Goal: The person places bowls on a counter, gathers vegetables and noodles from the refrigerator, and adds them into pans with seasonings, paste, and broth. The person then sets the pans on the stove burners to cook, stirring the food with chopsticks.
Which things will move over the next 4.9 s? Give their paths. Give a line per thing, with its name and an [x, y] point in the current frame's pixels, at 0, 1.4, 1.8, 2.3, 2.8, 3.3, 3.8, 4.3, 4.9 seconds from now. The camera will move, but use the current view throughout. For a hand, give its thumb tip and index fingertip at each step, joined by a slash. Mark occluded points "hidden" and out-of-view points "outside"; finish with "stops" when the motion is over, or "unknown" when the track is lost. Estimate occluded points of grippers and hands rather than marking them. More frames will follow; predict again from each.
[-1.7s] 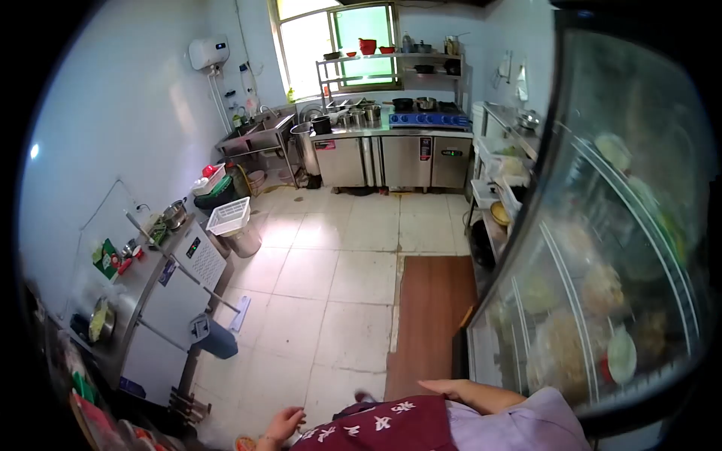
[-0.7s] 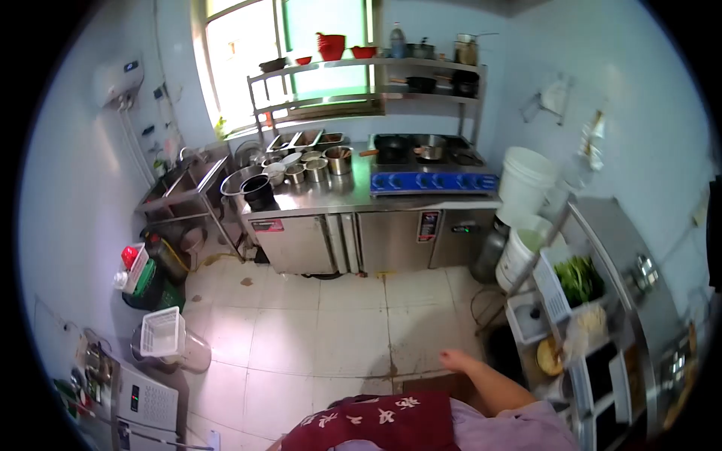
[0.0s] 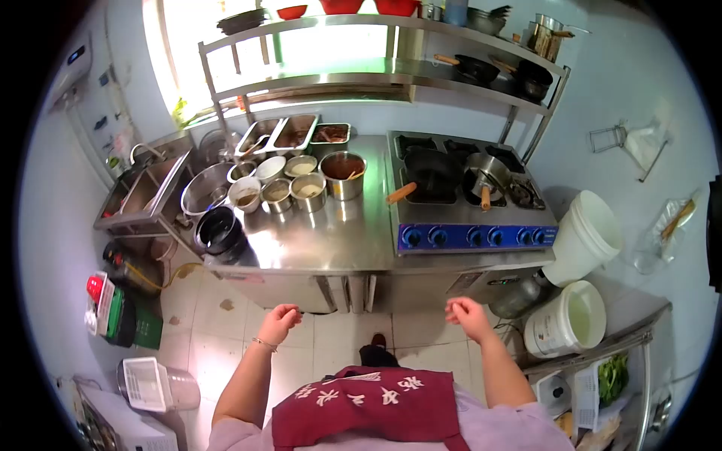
shallow black tray: [240, 17] [240, 17] [240, 17] [238, 14] [226, 4] [226, 160] [302, 235] [276, 240] [261, 221]
shallow black tray: hidden hidden hidden hidden [207, 16] [221, 158] [305, 247] [281, 252] [323, 225]
left hand: [292, 308]/[296, 305] [204, 245]/[208, 251] [189, 244]/[194, 250] [194, 250]/[200, 254] [195, 243]/[201, 250] [195, 225]/[198, 225] [287, 261]/[290, 265] [259, 253]/[254, 252] [234, 251]/[234, 251]
right hand: [456, 302]/[452, 297] [353, 107]/[346, 94] [229, 16]/[224, 12] [230, 16]/[229, 15] [224, 2]/outside [261, 163]/[254, 155] [303, 273]/[300, 263] [301, 250]/[313, 242] [346, 232]/[350, 230]

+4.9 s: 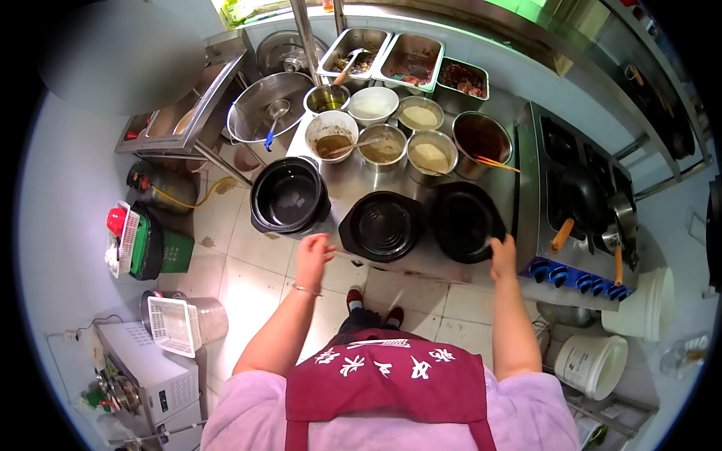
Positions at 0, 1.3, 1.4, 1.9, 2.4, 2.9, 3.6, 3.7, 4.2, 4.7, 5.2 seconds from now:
shallow black tray: [466, 222] hidden hidden [461, 257] [461, 257] hidden hidden hidden hidden hidden hidden
deep black bowl: [287, 196] [450, 222] [469, 233] stops
deep black bowl: [307, 219] [307, 219] [307, 219] [307, 219] [296, 202] [392, 219] [358, 212] [358, 212] [358, 212] [358, 212] hidden
black pan with wooden handle: [584, 201] [584, 201] [584, 201] [584, 201] [584, 201] [584, 201] [584, 201] [584, 201] [596, 209] [605, 234] [586, 389]
long black chopsticks: hidden [591, 243] [591, 243] [591, 243] [591, 243] [591, 243] [591, 243] [591, 243] [595, 240] [621, 302] [527, 420]
left hand: [321, 237]/[319, 233] [413, 212]/[411, 192] [438, 222]/[435, 202] [318, 231]/[318, 243] [279, 229]/[282, 225] [362, 227]/[361, 222] [313, 209]/[306, 203] [334, 203]/[324, 210] [578, 235]/[570, 232] [579, 311]/[576, 308] [540, 440]/[534, 442]
right hand: [491, 239]/[492, 232] [507, 244]/[503, 238] [500, 248]/[499, 244] [492, 241]/[497, 241] [501, 240]/[505, 243] [492, 246]/[504, 243] [498, 254]/[510, 250] [550, 280]/[552, 275] [608, 249]/[615, 245] [633, 334]/[632, 333] outside

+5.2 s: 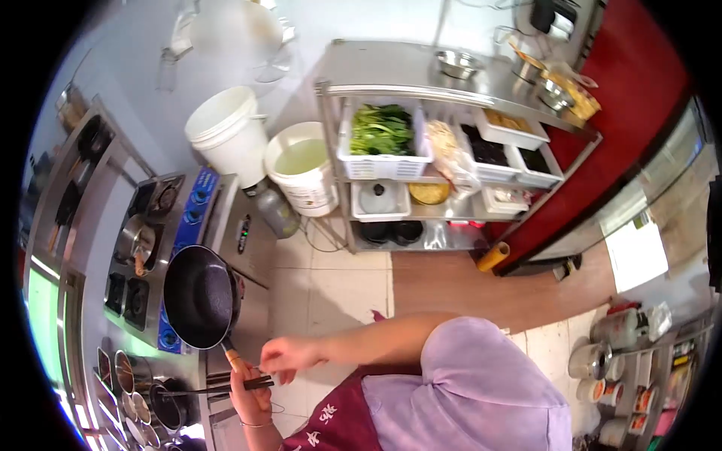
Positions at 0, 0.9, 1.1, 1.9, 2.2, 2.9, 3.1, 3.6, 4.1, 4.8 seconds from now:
black pan with wooden handle: [201, 298] [450, 277] [472, 289] [542, 285] [544, 273] [541, 266] [540, 265] [545, 260] [547, 262] [564, 266]
long black chopsticks: [220, 389] [504, 342] [517, 353] [565, 327] [572, 309] [579, 296] [577, 297] [577, 289] [573, 295] [572, 305]
glass refrigerator door: [615, 203] [638, 193] [643, 206] [658, 257] stops
clear plastic food container: hidden hidden hidden hidden hidden hidden hidden [616, 178] [624, 191] [636, 229]
left hand: [232, 371]/[247, 368] [532, 316]/[534, 319] [546, 331]/[545, 333] [590, 321]/[587, 325] [594, 302]/[591, 307] [594, 283]/[592, 289] [592, 283]/[590, 289] [594, 278]/[593, 284] [595, 286]/[593, 291] [598, 303]/[598, 309]
right hand: [267, 363]/[267, 363] [576, 226]/[575, 221] [582, 257]/[581, 256] [598, 315]/[596, 312] [618, 204]/[614, 201] [599, 153]/[595, 152] [600, 153]/[597, 153] [609, 170]/[605, 171] [620, 194]/[618, 196] [629, 232]/[629, 236]

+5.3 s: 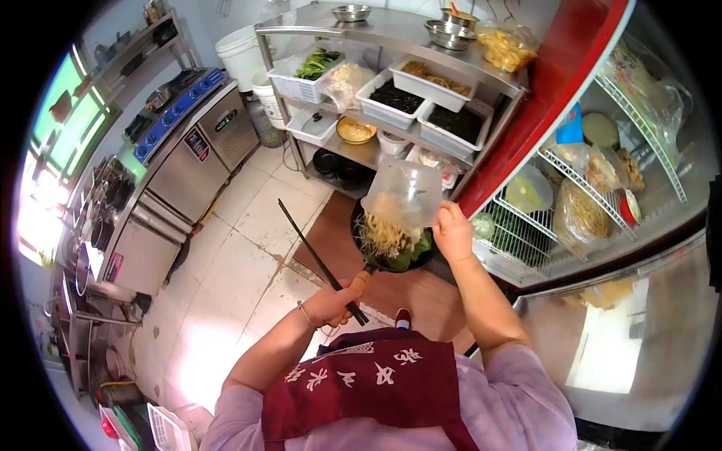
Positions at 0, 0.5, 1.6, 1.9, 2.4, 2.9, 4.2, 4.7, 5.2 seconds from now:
black pan with wooden handle: [393, 238] [332, 234] [277, 171] [283, 172] [286, 191] [291, 188] [352, 167] [361, 166] [347, 177]
long black chopsticks: [320, 264] [268, 278] [240, 209] [248, 206] [248, 220] [250, 221] [318, 194] [319, 190] [294, 208]
clear plastic food container: [404, 195] [366, 178] [372, 145] [378, 145] [395, 158] [378, 143] stops
left hand: [361, 291]/[359, 297] [305, 305]/[307, 305] [274, 210]/[275, 212] [278, 207]/[279, 210] [277, 222]/[279, 225] [277, 226]/[278, 234] [347, 206]/[348, 211] [347, 204]/[347, 210] [325, 223]/[328, 228]
right hand: [437, 222]/[439, 216] [393, 212]/[395, 208] [380, 149]/[381, 152] [396, 140]/[395, 140] [409, 153]/[407, 158] [417, 214]/[416, 221] [531, 137]/[529, 139] [540, 134]/[537, 135] [538, 167]/[535, 166]

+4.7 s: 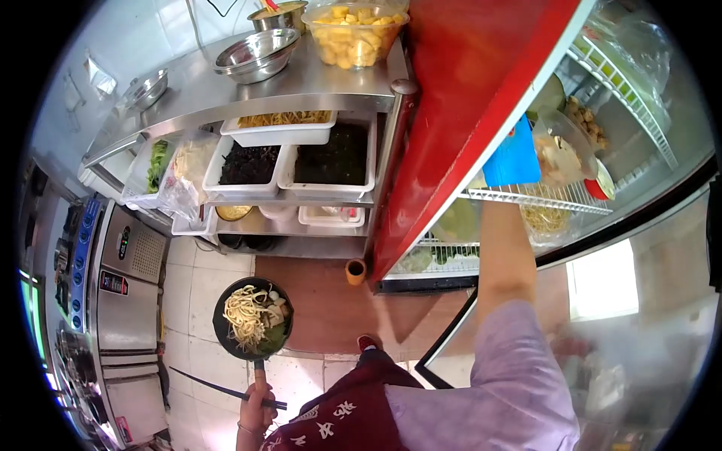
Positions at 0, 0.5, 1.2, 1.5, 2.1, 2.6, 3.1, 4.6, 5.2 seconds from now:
black pan with wooden handle: [253, 318] [244, 350] [201, 406] [173, 394] [163, 391] [170, 408] [162, 428] hidden hidden
long black chopsticks: [227, 390] [220, 416] outside [183, 449] [180, 450] outside outside hidden hidden
glass refrigerator door: [598, 327] [598, 327] [598, 327] [598, 327] [598, 327] [579, 344] [476, 259] hidden hidden
clear plastic food container: hidden [490, 198] [335, 323] [144, 179] [176, 77] [176, 77] [176, 77] hidden hidden
left hand: [262, 388]/[268, 390] [256, 418]/[261, 416] outside [206, 447]/[211, 447] [200, 444]/[204, 441] outside outside unknown
right hand: [496, 137]/[492, 136] [507, 206]/[500, 200] [370, 363]/[364, 354] [159, 205]/[161, 206] [150, 165]/[154, 174] [401, 389]/[407, 391] [390, 358]/[398, 358] [69, 374]/[70, 374] [66, 375]/[64, 371]

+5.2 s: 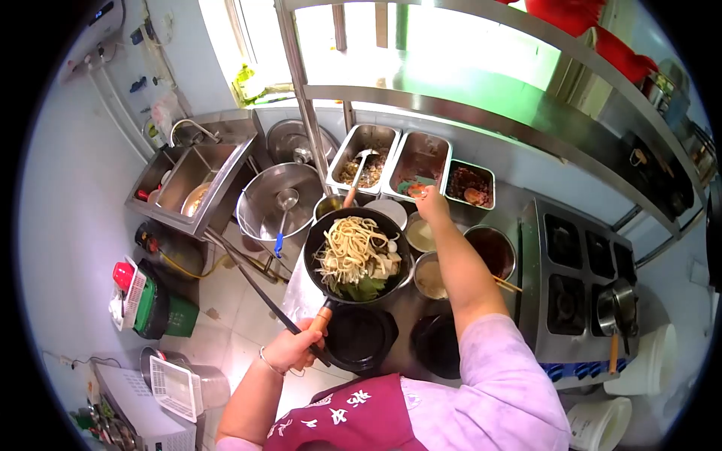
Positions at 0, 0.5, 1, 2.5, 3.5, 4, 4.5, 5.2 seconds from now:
black pan with wooden handle: [358, 256] [345, 217] [367, 224] [381, 217] [390, 200] [386, 204] [378, 205] [349, 249]
long black chopsticks: [272, 306] [276, 268] [290, 269] [316, 269] [325, 246] [323, 249] [317, 258] [275, 312]
wooden ladle: [415, 191] [419, 165] [409, 166] [427, 184] [411, 172] [418, 171] [420, 183] [416, 194]
left hand: [320, 335]/[326, 336] [316, 286]/[321, 286] [333, 291]/[337, 295] [347, 280]/[352, 285] [362, 267]/[367, 268] [358, 265]/[363, 268] [351, 270]/[356, 272] [309, 328]/[317, 327]
right hand: [421, 198]/[427, 193] [428, 168]/[429, 166] [417, 172]/[418, 173] [454, 174]/[451, 181] [443, 226]/[439, 215] [463, 187]/[454, 186] [435, 179]/[432, 181] [446, 298]/[446, 291]

